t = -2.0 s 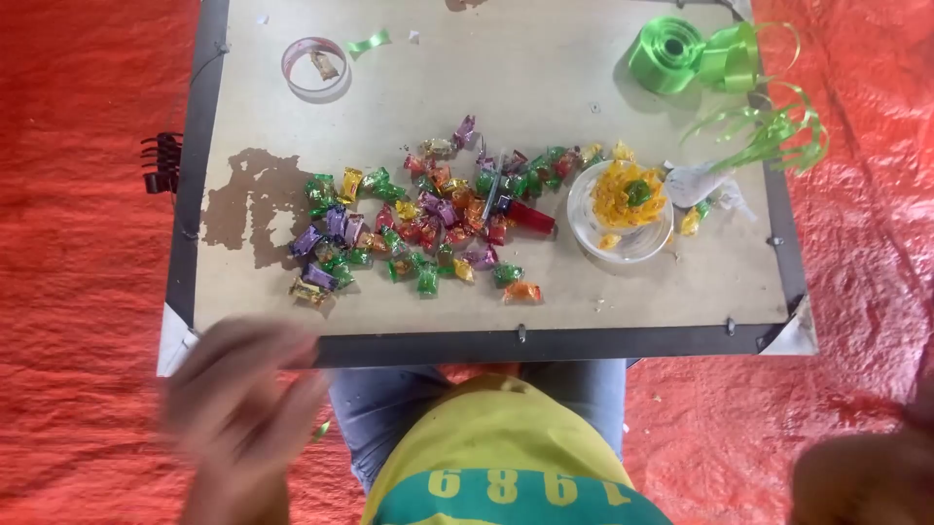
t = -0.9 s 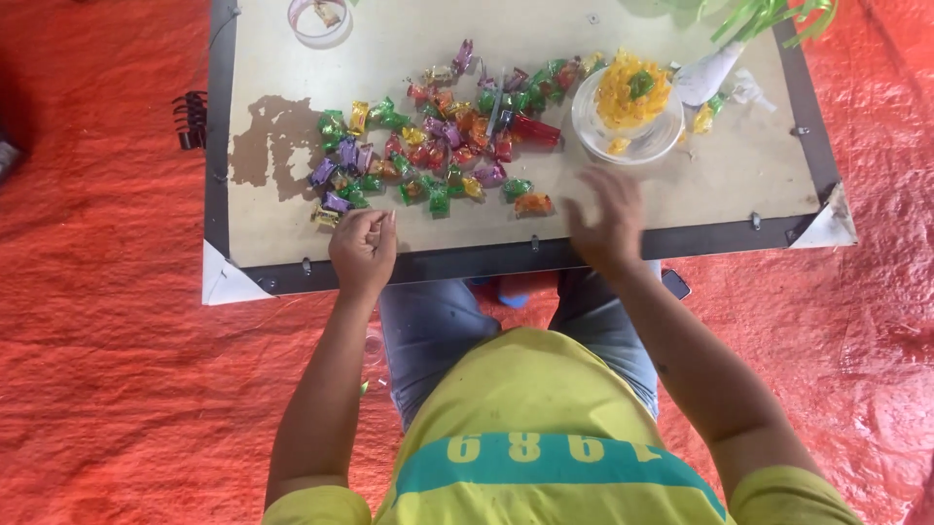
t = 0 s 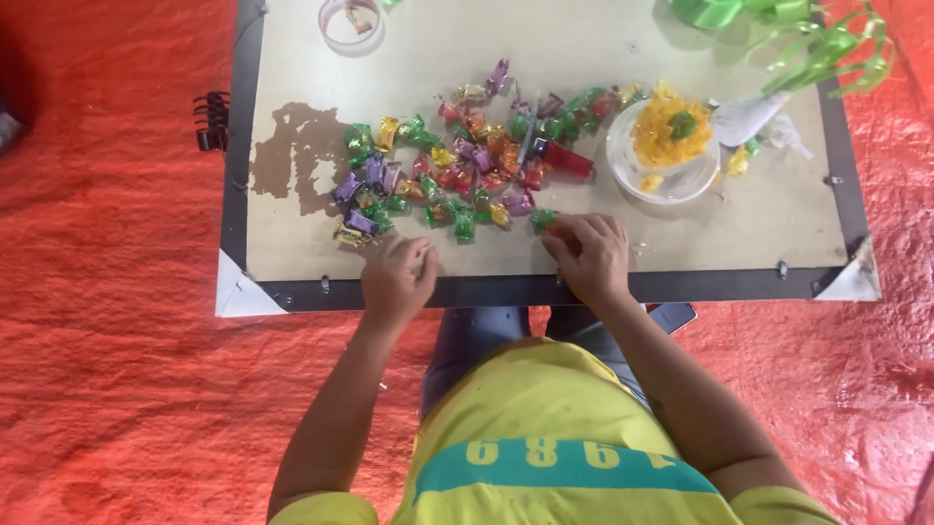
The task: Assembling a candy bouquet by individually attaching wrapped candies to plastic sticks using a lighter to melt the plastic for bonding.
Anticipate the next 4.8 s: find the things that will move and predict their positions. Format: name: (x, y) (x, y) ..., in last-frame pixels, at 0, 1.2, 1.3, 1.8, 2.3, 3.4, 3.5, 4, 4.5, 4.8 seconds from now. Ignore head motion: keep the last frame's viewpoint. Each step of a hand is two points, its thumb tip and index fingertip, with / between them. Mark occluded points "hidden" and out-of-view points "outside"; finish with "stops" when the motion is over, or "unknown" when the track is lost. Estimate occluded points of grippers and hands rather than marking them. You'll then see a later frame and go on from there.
green wrapped candy: hidden (486, 106) (492, 111) (498, 122) (493, 112) (475, 114) (483, 117) (490, 120) stops
left hand: (439, 247)/(430, 239) (481, 118)/(482, 93) (485, 120)/(487, 104) (490, 127)/(496, 112) (474, 125)/(473, 85) (474, 115)/(485, 113) (480, 112)/(493, 109) (490, 123)/(495, 113) stops
right hand: (541, 238)/(555, 221) (502, 109)/(503, 106) (504, 118)/(502, 115) (502, 140)/(501, 131) (513, 129)/(511, 128) (493, 123)/(491, 112) (495, 126)/(493, 115) (501, 125)/(497, 119) (506, 123)/(503, 124) (498, 126)/(496, 118)

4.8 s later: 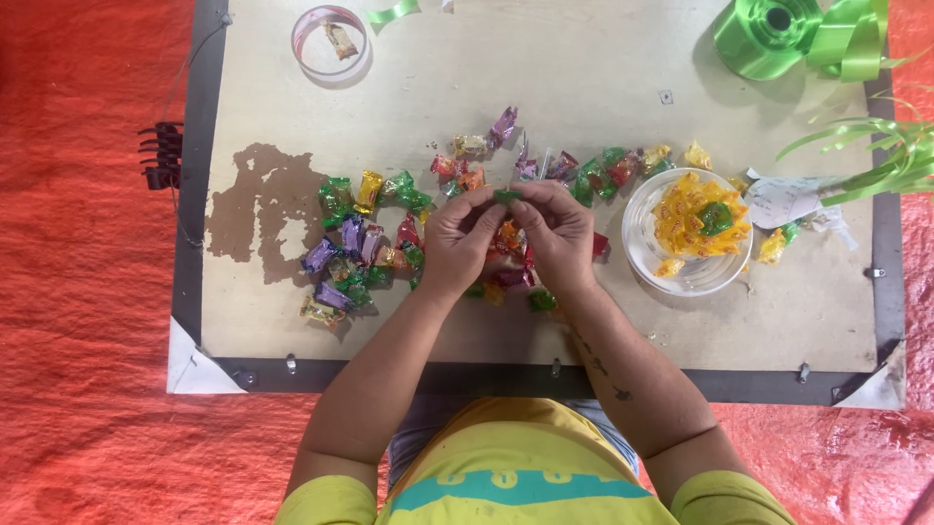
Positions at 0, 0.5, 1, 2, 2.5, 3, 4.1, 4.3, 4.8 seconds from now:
green wrapped candy: (505, 195) (507, 197) (506, 196) (511, 192) (508, 198) (501, 200) (499, 215) (501, 216) (493, 215)
left hand: (507, 206)/(510, 195) (495, 198)/(503, 192) (507, 203)/(506, 198) (504, 197)/(507, 194) (500, 198)/(510, 196) (487, 190)/(503, 194) (493, 199)/(496, 210) (493, 203)/(494, 214) (506, 221)/(504, 213)
right hand: (514, 200)/(512, 189) (517, 203)/(515, 191) (508, 211)/(513, 197) (508, 209)/(513, 189) (505, 209)/(514, 197) (500, 217)/(510, 192) (509, 216)/(506, 217) (519, 209)/(508, 220) (513, 207)/(509, 214)

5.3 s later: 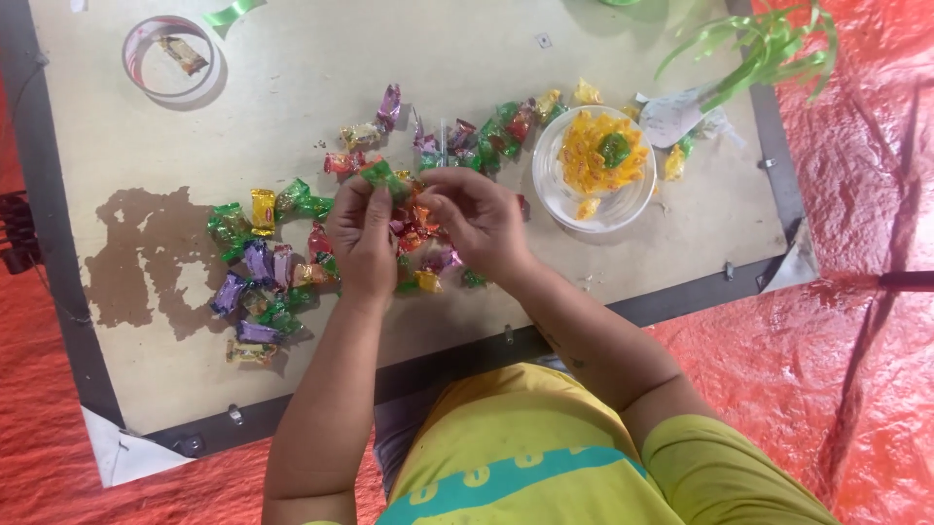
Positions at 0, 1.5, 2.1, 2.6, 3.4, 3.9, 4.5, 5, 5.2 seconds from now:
green wrapped candy: (381, 178) (386, 182) (403, 180) (425, 184) (407, 183) (410, 194) (392, 194) (410, 171) (409, 179)
green and yellow wrapped candy: (677, 159) (664, 223) hidden hidden (519, 236) stops
left hand: (384, 188)/(403, 190) (382, 186)/(385, 176) (398, 189)/(405, 178) (422, 201)/(422, 181) (401, 187)/(404, 181) (397, 187)/(408, 191) (386, 190)/(399, 189) (411, 192)/(411, 165) (406, 193)/(406, 173)
right hand: (427, 199)/(423, 183) (633, 230)/(666, 199) (529, 275)/(534, 276) (459, 217)/(461, 201) (415, 196)/(412, 184) (410, 208)/(415, 191) (398, 208)/(393, 192) (417, 180)/(414, 160) (419, 188)/(418, 166)

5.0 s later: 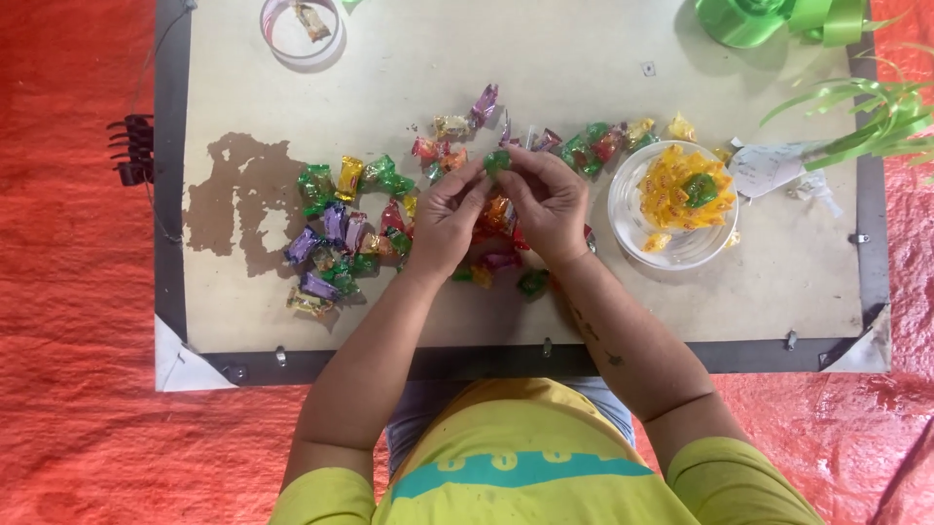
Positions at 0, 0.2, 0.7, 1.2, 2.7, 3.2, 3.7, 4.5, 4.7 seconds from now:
green wrapped candy: (496, 162) (493, 170) (495, 176) (493, 180) (513, 176) (490, 176) (510, 198) stops
left hand: (493, 183)/(498, 156) (488, 184)/(492, 163) (486, 187)/(489, 178) (480, 182)/(492, 178) (494, 194)/(503, 174) (491, 188)/(489, 173) (499, 190)/(499, 199) (490, 171)/(496, 211) (494, 184)/(497, 221)
right hand: (500, 173)/(503, 152) (500, 181)/(504, 159) (499, 186)/(502, 168) (499, 187)/(499, 170) (540, 164)/(534, 148) (506, 182)/(508, 184) (520, 173)/(499, 186) (532, 181)/(529, 224) (529, 183)/(526, 224)

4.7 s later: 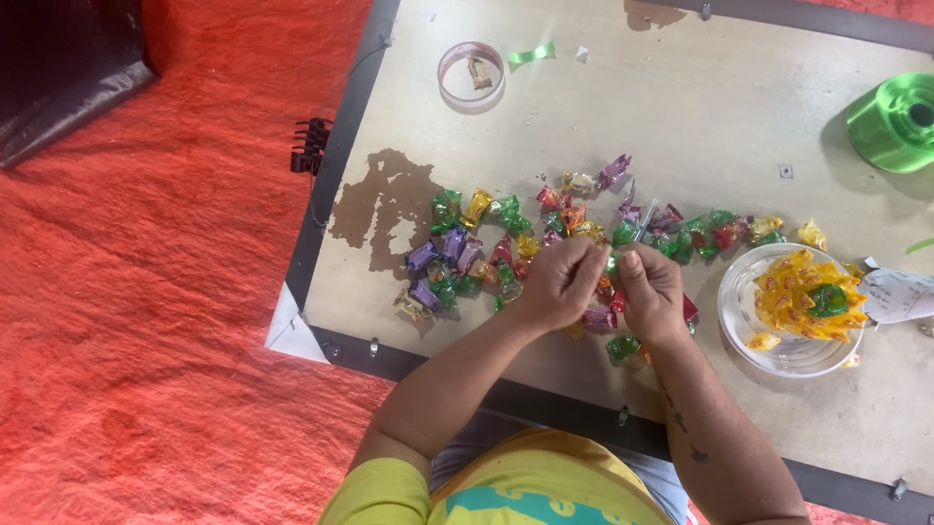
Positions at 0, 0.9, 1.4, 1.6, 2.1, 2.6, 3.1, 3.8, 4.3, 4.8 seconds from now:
green wrapped candy: (611, 262) (615, 250) (628, 242) (617, 245) (636, 243) (613, 255) (614, 260) (606, 258) (604, 261) (593, 263)
left hand: (601, 245)/(594, 278) (616, 242)/(613, 278) (616, 242)/(619, 251) (611, 242)/(612, 256) (628, 258)/(631, 246) (607, 234)/(627, 245) (608, 236)/(622, 229) (597, 237)/(603, 242) (600, 237)/(602, 241) (583, 236)/(587, 242)
right hand: (631, 253)/(617, 290) (626, 256)/(624, 265) (646, 244)/(641, 247) (619, 251)/(621, 254) (663, 240)/(654, 249) (620, 257)/(616, 297) (631, 258)/(620, 301) (626, 254)/(617, 299) (625, 253)/(615, 300) (606, 260)/(598, 303)

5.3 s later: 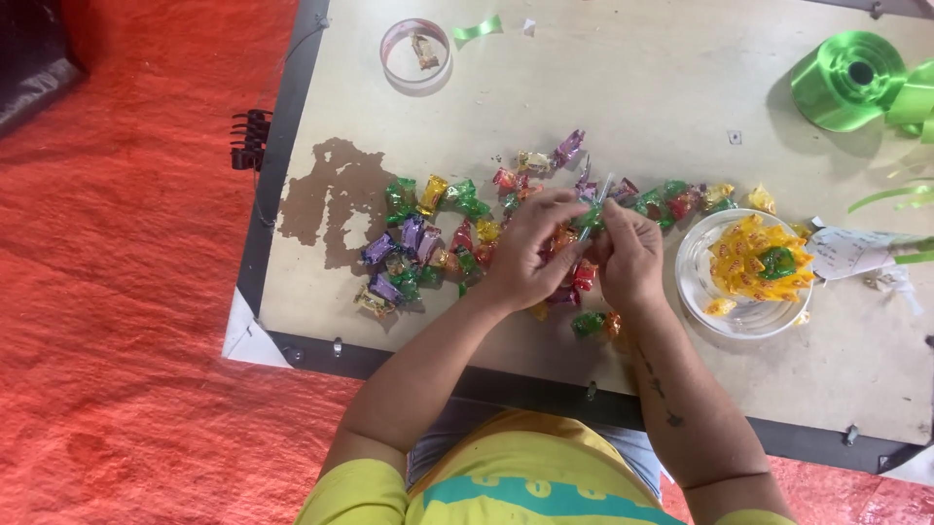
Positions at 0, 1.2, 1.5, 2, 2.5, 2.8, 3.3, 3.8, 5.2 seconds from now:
green wrapped candy: (588, 219) (580, 213) (581, 207) (568, 211) (563, 204) (560, 205) hidden hidden hidden
clear plastic tub with yellow candy bouquet: (747, 271) (747, 271) (747, 271) (747, 271) (747, 271) (747, 271) (747, 271) (749, 263) (715, 245)
red lighter: (654, 279) (654, 279) (654, 279) (654, 279) (654, 279) (654, 279) (654, 279) (654, 279) (578, 230)
left hand: (579, 239)/(589, 206) (578, 227)/(582, 208) (574, 223)/(581, 213) (566, 214)/(574, 206) (565, 215)/(573, 210) (561, 211)/(567, 210) (579, 229)/(596, 218) (604, 251)/(608, 231) (616, 278)/(622, 253)
right hand: (619, 203)/(608, 255) (584, 220)/(590, 211) (591, 219)/(592, 213) (576, 219)/(577, 213) (574, 223)/(571, 205) (588, 268)/(590, 260) (774, 327)/(808, 322) (787, 326)/(823, 315) (741, 301)/(767, 279)

